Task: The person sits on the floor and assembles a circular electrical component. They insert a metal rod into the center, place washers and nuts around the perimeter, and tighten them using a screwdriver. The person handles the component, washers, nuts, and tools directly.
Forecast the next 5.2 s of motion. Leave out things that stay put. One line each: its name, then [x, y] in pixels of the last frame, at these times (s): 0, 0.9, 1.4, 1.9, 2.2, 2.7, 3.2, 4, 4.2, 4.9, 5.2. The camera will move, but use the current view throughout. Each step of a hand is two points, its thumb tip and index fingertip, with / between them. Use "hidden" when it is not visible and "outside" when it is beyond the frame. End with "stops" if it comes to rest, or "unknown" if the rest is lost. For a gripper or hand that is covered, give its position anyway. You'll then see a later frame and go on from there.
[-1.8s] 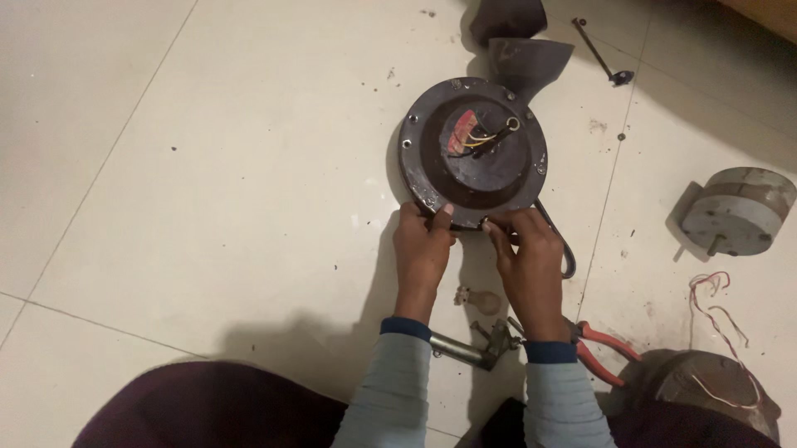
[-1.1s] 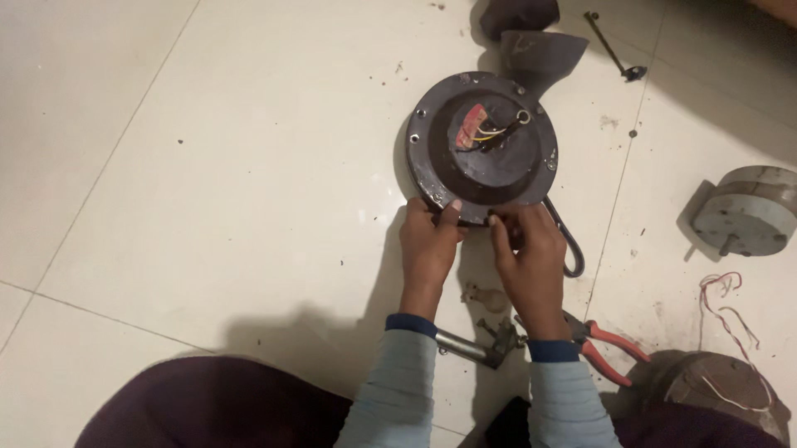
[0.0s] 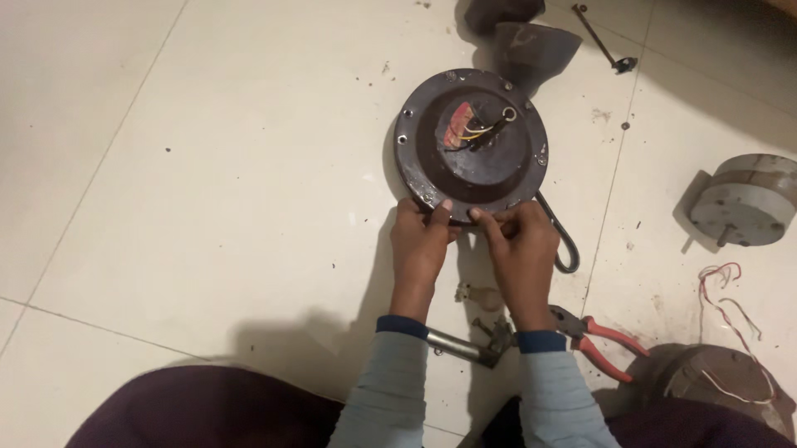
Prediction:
right hand: [476, 212]/[499, 223] [480, 214]/[489, 211] [476, 214]/[491, 215] [474, 210]/[485, 214] [473, 212]/[485, 217] [476, 210]/[497, 216] [476, 212]/[488, 213] [472, 210]/[496, 210] [470, 208]/[488, 222] [465, 213]/[491, 214] [468, 208]/[493, 216]

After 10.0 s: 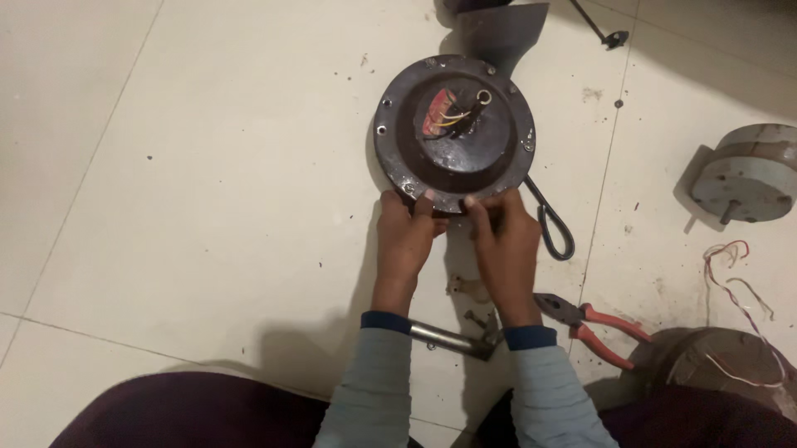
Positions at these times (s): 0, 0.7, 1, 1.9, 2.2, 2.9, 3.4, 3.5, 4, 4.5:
dark round fan motor housing with red label: [456, 132] [452, 134] [452, 134] [452, 134] [452, 134] [452, 134] [438, 134] [442, 138] [724, 196] [522, 166]
left hand: [429, 191]/[418, 196] [465, 239]/[457, 247] [479, 272]/[486, 274] [475, 254]/[478, 257] [473, 254]/[479, 258] [382, 168]/[356, 159] [348, 128]/[356, 132] [359, 128]/[368, 126] [643, 236]/[623, 175] [445, 198]/[437, 154]
right hand: [471, 200]/[483, 210] [522, 226]/[519, 248] [541, 278]/[530, 274] [516, 267]/[510, 252] [514, 266]/[512, 255] [477, 232]/[482, 222] [468, 143]/[460, 152] [477, 156]/[462, 162] [788, 237]/[754, 186] [592, 181]/[571, 190]

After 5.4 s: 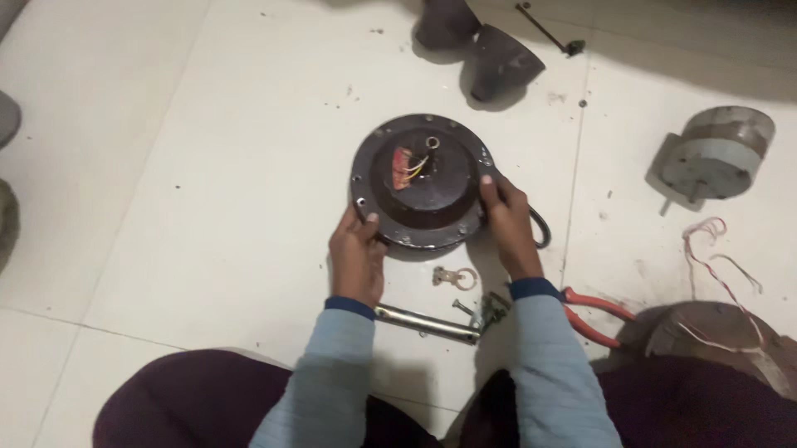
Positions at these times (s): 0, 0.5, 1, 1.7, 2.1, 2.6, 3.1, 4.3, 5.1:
dark round fan motor housing with red label: [423, 180] [415, 174] [415, 174] [415, 174] [420, 169] [432, 174] [434, 177] [439, 176] [454, 186]
small metal nut: hidden [524, 316] [524, 316] [525, 311] [524, 297] [513, 253] [442, 239] [423, 245] [439, 249]
left hand: [374, 219]/[371, 190] [419, 233]/[384, 207] [386, 209]/[396, 197] [361, 219]/[373, 218] [357, 145]/[352, 151] [393, 211]/[398, 207] [379, 201]/[368, 207] [398, 186]/[379, 184] [422, 193]/[415, 193]
right hand: [484, 176]/[476, 187] [452, 241]/[468, 225] [569, 275]/[561, 252] [523, 296]/[522, 284] [536, 295]/[533, 285] [535, 254]/[530, 240] [460, 243]/[460, 227] [463, 258]/[453, 240] [485, 237]/[495, 238]

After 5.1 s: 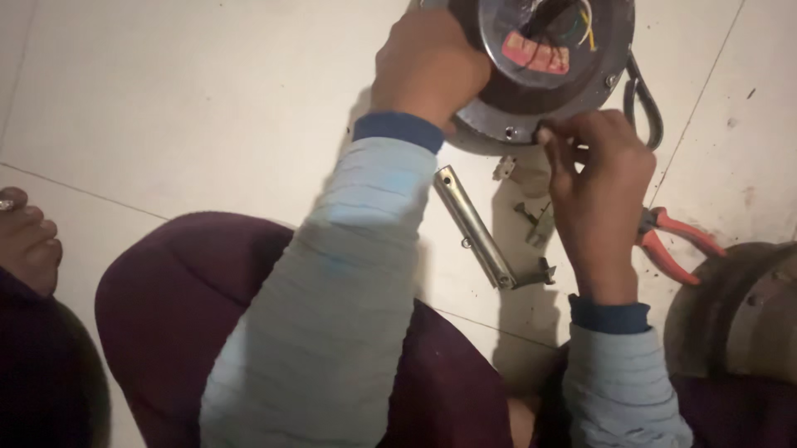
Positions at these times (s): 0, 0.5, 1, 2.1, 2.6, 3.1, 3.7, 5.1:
dark round fan motor housing with red label: [536, 50] [522, 42] [522, 41] [521, 41] [524, 45] [522, 44] [523, 43] [523, 3]
small metal nut: [544, 127] [549, 132] [548, 134] [539, 136] [542, 134] [542, 137] [543, 135] [519, 71]
left hand: [473, 60]/[461, 61] [467, 75]/[454, 67] [504, 84]/[453, 77] [512, 73]/[442, 59] [512, 73]/[448, 64] [509, 74]/[451, 73] [511, 66]/[450, 52] outside
right hand: [544, 133]/[557, 137] [556, 138]/[561, 130] [552, 138]/[559, 136] [537, 141]/[547, 132] [535, 129]/[554, 129] [531, 148]/[559, 135] [540, 140]/[557, 153] [505, 62]/[531, 68]

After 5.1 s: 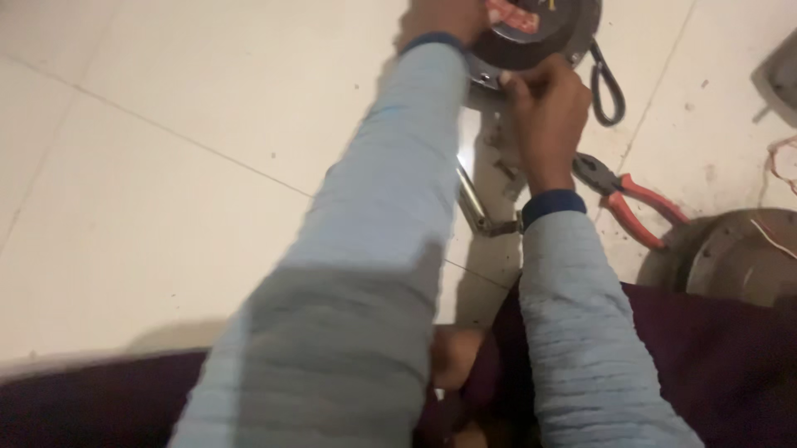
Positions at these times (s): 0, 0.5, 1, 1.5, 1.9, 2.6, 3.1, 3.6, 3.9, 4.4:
dark round fan motor housing with red label: [517, 22] [517, 9] [518, 32] [531, 31] [508, 42] [466, 34] [468, 33] [480, 33] stops
small metal nut: [512, 76] [518, 89] [523, 101] [547, 106] [524, 105] [480, 104] [482, 102] stops
left hand: outside outside [506, 45]/[437, 23] [525, 51]/[462, 4] [504, 55]/[450, 5] [451, 59]/[411, 13] [448, 63]/[405, 14] [463, 61]/[418, 12] [464, 60]/[421, 8] [464, 57]/[422, 1]
right hand: [500, 68]/[522, 73] [501, 79]/[513, 77] [518, 97]/[526, 96] [541, 103]/[550, 108] [516, 108]/[531, 124] [477, 103]/[485, 102] [478, 101]/[484, 106] [487, 99]/[493, 109] [485, 103]/[495, 111] [480, 100]/[494, 115]

